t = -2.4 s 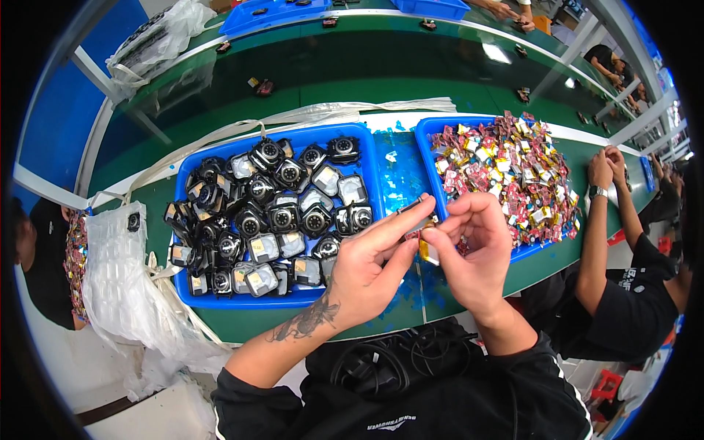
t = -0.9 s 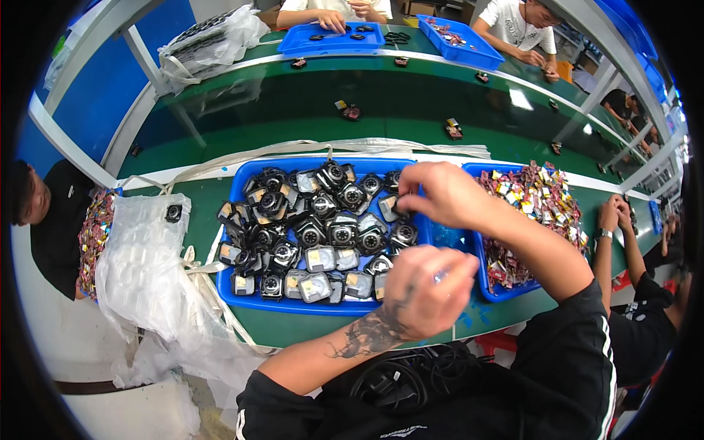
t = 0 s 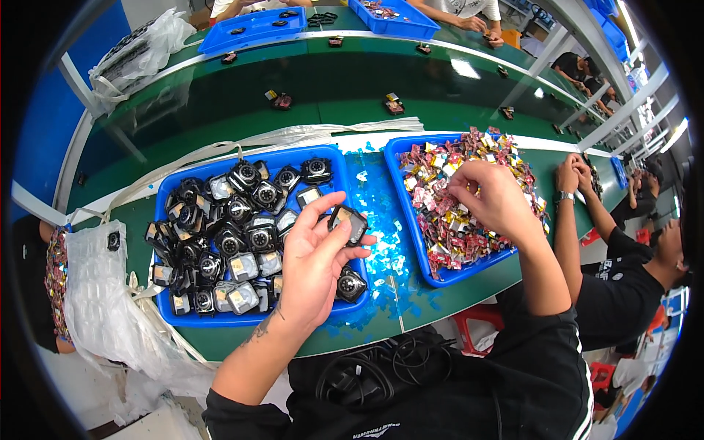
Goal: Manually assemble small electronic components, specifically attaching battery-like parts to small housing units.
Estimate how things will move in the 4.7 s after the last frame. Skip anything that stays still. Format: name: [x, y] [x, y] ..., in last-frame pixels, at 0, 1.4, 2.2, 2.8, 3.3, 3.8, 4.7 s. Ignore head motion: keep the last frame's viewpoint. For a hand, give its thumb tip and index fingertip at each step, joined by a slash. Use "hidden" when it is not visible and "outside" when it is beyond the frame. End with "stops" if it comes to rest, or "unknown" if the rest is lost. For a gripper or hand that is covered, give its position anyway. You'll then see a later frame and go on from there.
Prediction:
black watch housing: [348, 224] [370, 243] [377, 248] [378, 248] [372, 258] [349, 223] [366, 224]
red circuit board with battery: [449, 196] [419, 255] [438, 265] [448, 256] [418, 274] [378, 240] [410, 246]
left hand: [350, 224]/[346, 199] [400, 271]/[400, 254] [394, 277]/[395, 266] [400, 279]/[393, 267] [396, 282]/[397, 269] [373, 239]/[372, 231] [366, 239]/[358, 187]
right hand: [455, 188]/[461, 185] [415, 259]/[409, 246] [428, 267]/[423, 266] [427, 268]/[425, 269] [428, 269]/[421, 272] [414, 219]/[419, 216] [422, 230]/[418, 218]

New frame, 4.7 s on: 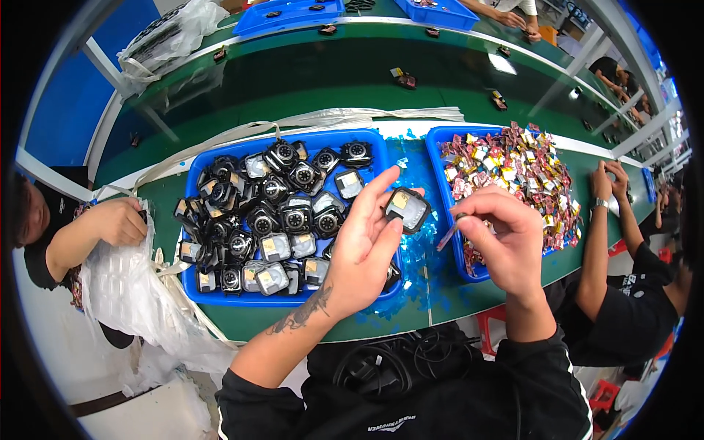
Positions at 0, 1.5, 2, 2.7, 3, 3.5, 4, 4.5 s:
black watch housing: [407, 209] [430, 198] [428, 220] [431, 231] [433, 219] [434, 219] [411, 75] [458, 88]
red circuit board with battery: [448, 235] [441, 238] [443, 247] [437, 246] [430, 242] [432, 236] [399, 78] [450, 88]
left hand: [404, 224]/[399, 171] [403, 220]/[399, 184] [416, 243]/[433, 221] [425, 249]/[433, 241] [422, 243]/[435, 214] [420, 241]/[424, 202] [414, 237]/[409, 197] unknown
right hand: [461, 220]/[458, 207] [438, 257]/[460, 215] [456, 241]/[454, 231] [443, 246]/[451, 228] [438, 240]/[449, 216] [437, 235]/[453, 205] [412, 84]/[416, 68] [416, 83]/[422, 67]

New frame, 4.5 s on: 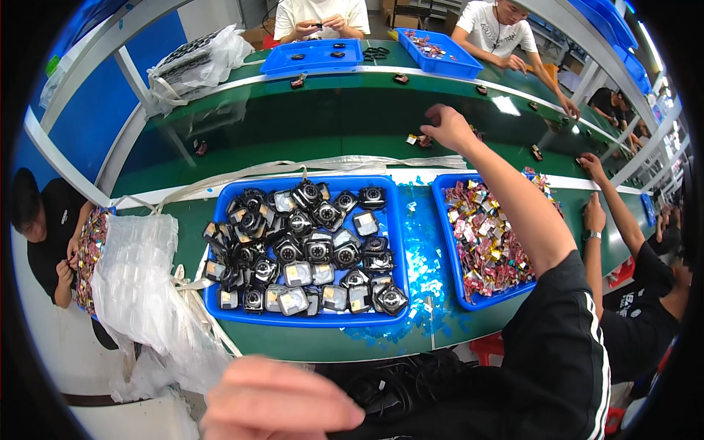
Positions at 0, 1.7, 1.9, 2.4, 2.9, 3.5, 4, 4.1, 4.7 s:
black watch housing: [365, 223] [398, 252] [384, 252] [400, 243] [370, 240] [382, 232] [425, 262] stops
red circuit board with battery: hidden hidden hidden [514, 202] [508, 220] [500, 243] [468, 274] [462, 270] [452, 270]
right hand: [423, 137]/[429, 122] [498, 224]/[492, 214] [497, 221]/[489, 210] [516, 206]/[518, 201] [517, 221]/[520, 218] [508, 238]/[510, 234] [449, 275]/[452, 269] [443, 271]/[448, 264] [439, 272]/[443, 260]

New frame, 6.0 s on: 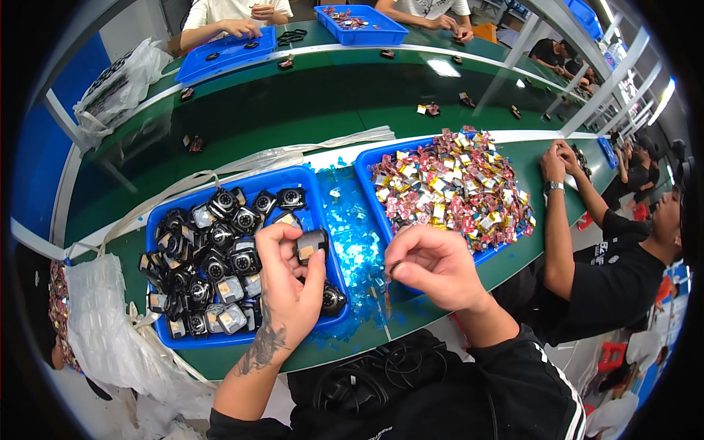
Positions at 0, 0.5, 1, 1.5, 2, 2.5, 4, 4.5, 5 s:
black watch housing: [311, 245] [391, 255] [325, 254] [338, 248] [362, 251] [325, 246] [323, 251] [282, 255] [335, 121]
red circuit board with battery: [386, 295] [400, 276] [351, 276] [344, 265] [345, 266] [346, 266] [321, 269] [285, 268] [327, 122]
left hand: [319, 253]/[294, 227] [362, 288]/[351, 232] [341, 256]/[348, 231] [352, 271]/[349, 229] [346, 271]/[346, 232] [346, 267]/[356, 238] [355, 271]/[336, 216] [336, 259]/[317, 229] [370, 279]/[361, 254]
right hand: [400, 270]/[399, 261] [370, 261]/[366, 255] [370, 263]/[362, 249] [365, 257]/[369, 253] [363, 254]/[391, 245] [372, 262]/[370, 248] [361, 260]/[376, 233] [348, 254]/[343, 217] [338, 127]/[345, 112]

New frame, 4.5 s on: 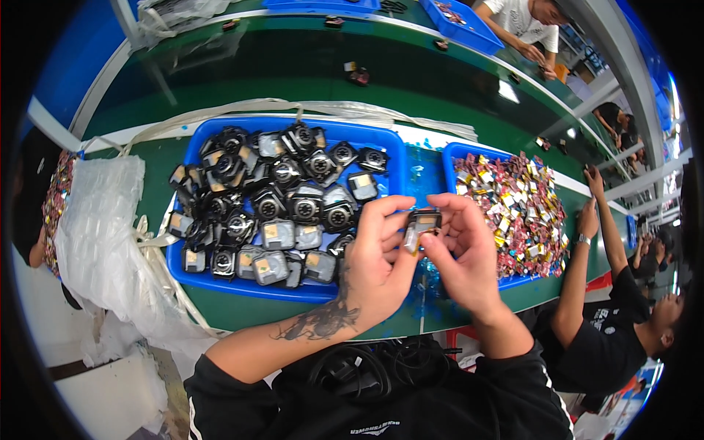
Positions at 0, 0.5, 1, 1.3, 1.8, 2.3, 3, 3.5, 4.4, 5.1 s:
black watch housing: [425, 221] [432, 103] [467, 100] stops
red circuit board with battery: [415, 236] [422, 101] [524, 127] stops
black watch housing: [372, 159] [372, 159] [373, 160] [385, 154] [419, 222] [420, 229] [411, 230] [413, 224] [443, 236] [413, 220]
red circuit board with battery: hidden hidden hidden hidden hidden hidden [509, 226] [472, 239] [474, 271] [457, 242]
left hand: [413, 239]/[404, 202] [438, 269]/[454, 243] [440, 272]/[460, 248] [397, 219]/[387, 189] [417, 223]/[427, 215] [420, 234]/[426, 227] [413, 229]/[402, 210] [434, 263]/[444, 235] [454, 281]/[450, 274] [414, 232]/[410, 181]
right hand: [423, 238]/[432, 200] [421, 110]/[430, 99] [382, 180]/[371, 147] [391, 174]/[384, 154] [463, 231]/[454, 214] [500, 205]/[502, 199] [515, 225]/[517, 220] [483, 256]/[489, 242] [480, 264]/[480, 264] [481, 225]/[479, 214]

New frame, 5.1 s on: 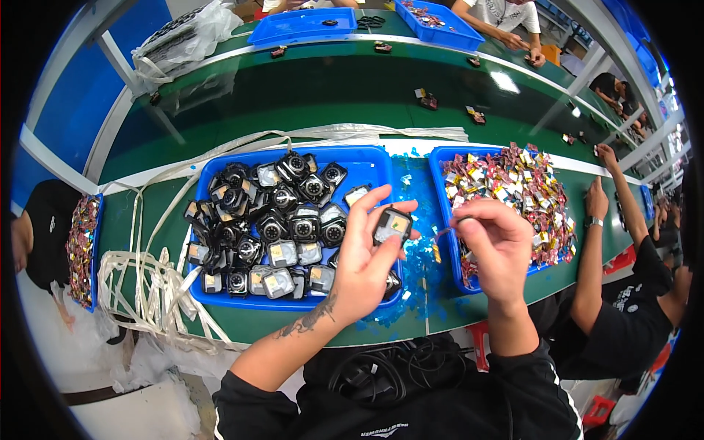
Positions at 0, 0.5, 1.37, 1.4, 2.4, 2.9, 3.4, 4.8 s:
black watch housing: [393, 227] [412, 229] [418, 230] [418, 231] [414, 239] [420, 232] [418, 231] hidden
red circuit board with battery: [439, 242] [407, 269] [417, 272] [417, 272] [431, 260] [424, 232] [420, 230] hidden
black watch housing: [356, 198] [356, 198] [356, 198] [356, 198] [356, 198] [356, 198] [356, 198] [392, 174]
left hand: [399, 238]/[390, 191] [408, 236]/[410, 214] [407, 256]/[411, 220] [406, 257]/[410, 220] [415, 268]/[420, 254] [413, 260]/[416, 228] [413, 250]/[396, 198] [424, 238]/[391, 209]
right hand: [461, 223]/[457, 212] [422, 256]/[415, 240] [425, 247]/[436, 244] [424, 248]/[437, 244] [447, 266]/[450, 256] [428, 248]/[445, 225] [422, 245]/[441, 213] [403, 165]/[408, 156]

